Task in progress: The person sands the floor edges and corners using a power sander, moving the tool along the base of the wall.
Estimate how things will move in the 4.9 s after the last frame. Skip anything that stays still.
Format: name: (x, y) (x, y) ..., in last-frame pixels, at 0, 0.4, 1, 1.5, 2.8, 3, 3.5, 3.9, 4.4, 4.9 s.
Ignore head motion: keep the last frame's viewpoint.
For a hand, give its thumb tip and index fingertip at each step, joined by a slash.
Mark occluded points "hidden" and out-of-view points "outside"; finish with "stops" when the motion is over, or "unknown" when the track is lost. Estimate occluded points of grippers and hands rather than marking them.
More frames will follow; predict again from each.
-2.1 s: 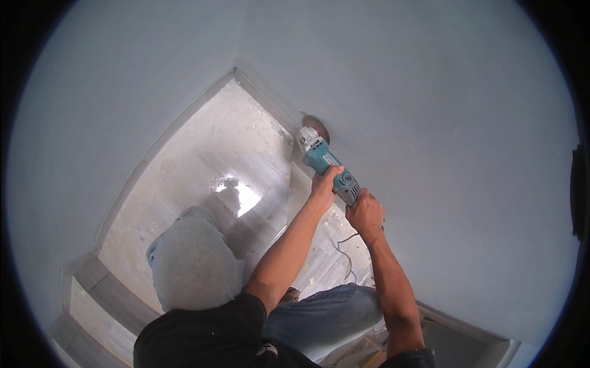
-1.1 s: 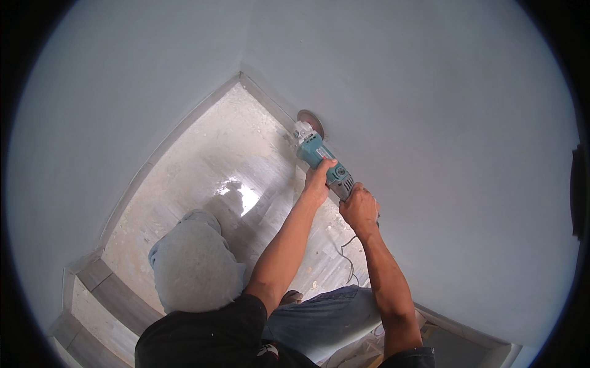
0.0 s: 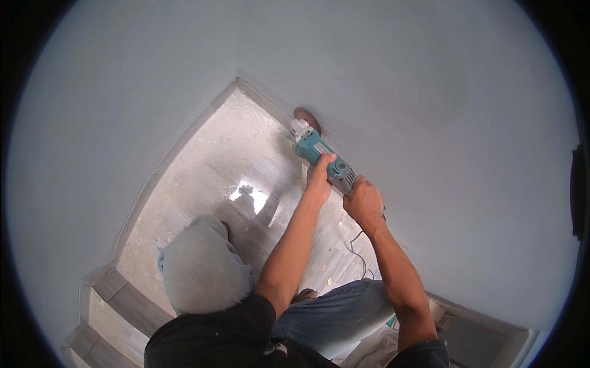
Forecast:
teal corded power sander: (325, 156) (324, 163) (326, 173) (326, 183) (331, 155) (338, 157) (334, 154) (335, 157) (329, 157) (326, 155)
left hand: (331, 155)/(329, 152) (333, 162)/(330, 159) (328, 166)/(327, 166) (328, 175)/(332, 180) (342, 145)/(338, 148) (348, 147)/(346, 151) (339, 143)/(346, 150) (338, 144)/(346, 152) (332, 143)/(342, 154) (327, 141)/(337, 153)
right hand: (351, 194)/(359, 187) (352, 201)/(362, 188) (352, 204)/(357, 185) (350, 215)/(357, 209) (366, 191)/(370, 183) (371, 192)/(376, 185) (371, 193)/(378, 183) (370, 197)/(377, 187) (365, 200)/(373, 191) (360, 199)/(368, 190)

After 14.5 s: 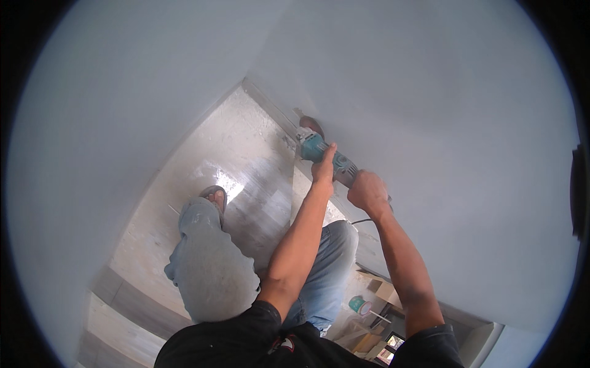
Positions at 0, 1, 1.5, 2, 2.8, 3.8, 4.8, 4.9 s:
teal corded power sander: (330, 157) (332, 157) (341, 168) (336, 164) (324, 152) (321, 148) (321, 148) (323, 152)
left hand: (332, 143)/(331, 152) (334, 143)/(332, 152) (342, 153)/(340, 162) (338, 148)/(337, 157) (325, 139)/(325, 148) stops
right hand: (359, 187)/(360, 182) (363, 185)/(364, 182) (370, 194)/(371, 190) (367, 190)/(367, 185) (354, 181)/(356, 176) stops

